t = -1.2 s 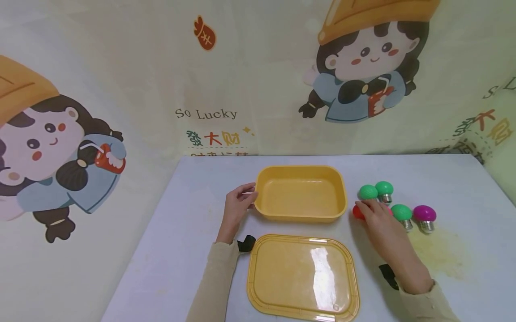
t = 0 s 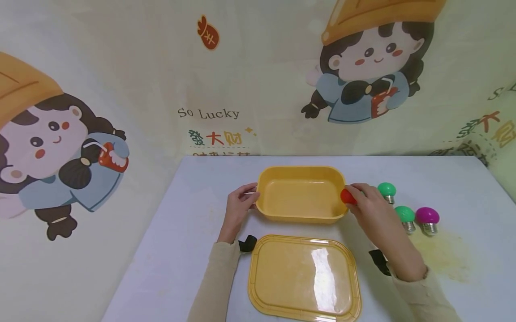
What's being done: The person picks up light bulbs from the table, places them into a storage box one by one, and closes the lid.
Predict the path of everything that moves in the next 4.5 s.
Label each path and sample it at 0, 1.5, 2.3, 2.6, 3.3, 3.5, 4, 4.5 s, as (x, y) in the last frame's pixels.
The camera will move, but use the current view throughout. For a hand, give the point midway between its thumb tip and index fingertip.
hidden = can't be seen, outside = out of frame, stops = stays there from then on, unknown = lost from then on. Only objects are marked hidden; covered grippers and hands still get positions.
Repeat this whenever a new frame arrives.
red light bulb: (347, 196) (322, 185) (309, 182) (305, 181) (298, 182) (296, 181) (290, 182) (284, 183)
right hand: (349, 200) (322, 186) (308, 182) (304, 181) (297, 185) (295, 183) (287, 183) (281, 184)

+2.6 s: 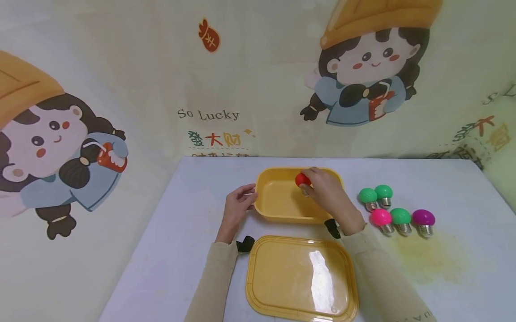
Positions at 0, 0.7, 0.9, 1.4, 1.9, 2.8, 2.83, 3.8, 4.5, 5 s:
red light bulb: (303, 182) (296, 183) (295, 182) (289, 182) (283, 184) (274, 186) (274, 186) (275, 190) stops
right hand: (302, 183) (295, 186) (293, 184) (285, 184) (280, 185) (272, 188) (272, 188) (273, 184) (285, 181) (299, 182)

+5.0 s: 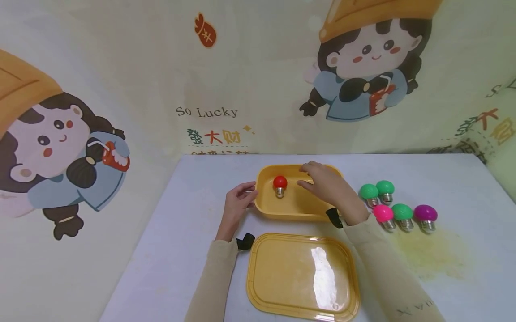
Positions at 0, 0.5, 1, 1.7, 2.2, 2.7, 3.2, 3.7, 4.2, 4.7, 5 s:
green light bulb: (369, 193) (369, 193) (369, 193) (369, 193) (369, 193) (368, 190) (365, 193) (363, 190) (353, 184) (343, 179) (334, 178)
right hand: (299, 179) (317, 182) (331, 182) (347, 183) (358, 187) (365, 189) (366, 193) (363, 189) (354, 183) (344, 178) (334, 177)

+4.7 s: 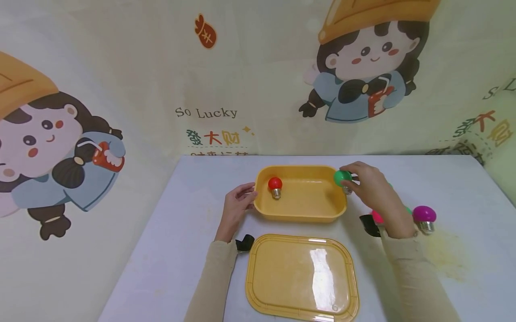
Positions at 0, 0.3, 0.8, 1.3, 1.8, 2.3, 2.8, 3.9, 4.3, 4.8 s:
green light bulb: (343, 180) (333, 179) (318, 178) (304, 178) (294, 181) (288, 183) (286, 185) stops
right hand: (343, 179) (333, 178) (317, 177) (303, 177) (291, 180) (285, 182) (284, 184) (300, 179) (316, 180) (335, 180)

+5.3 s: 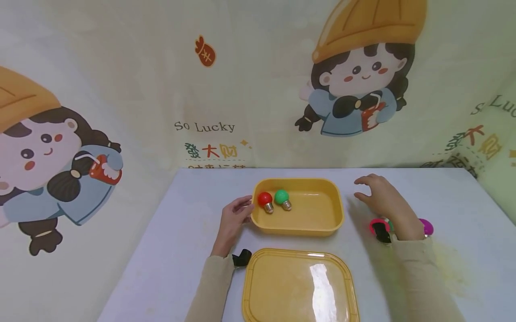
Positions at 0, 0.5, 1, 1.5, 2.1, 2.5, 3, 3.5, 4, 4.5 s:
green light bulb: (379, 202) (379, 202) (380, 204) (379, 197) (368, 192) (358, 189) (346, 186) (332, 186) (320, 186) (310, 188)
right hand: (357, 191) (376, 196) (381, 202) (380, 196) (369, 192) (358, 188) (346, 185) (332, 184) (319, 184) (308, 188)

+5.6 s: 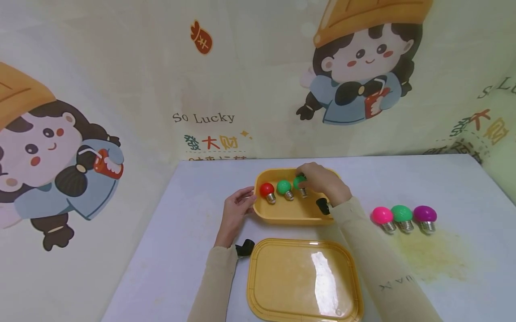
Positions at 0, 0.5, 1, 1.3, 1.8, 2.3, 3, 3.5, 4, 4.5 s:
right hand: (299, 185) (297, 187) (297, 187) (297, 182) (304, 185) (315, 190) (335, 197) (352, 202) (366, 208) (376, 217)

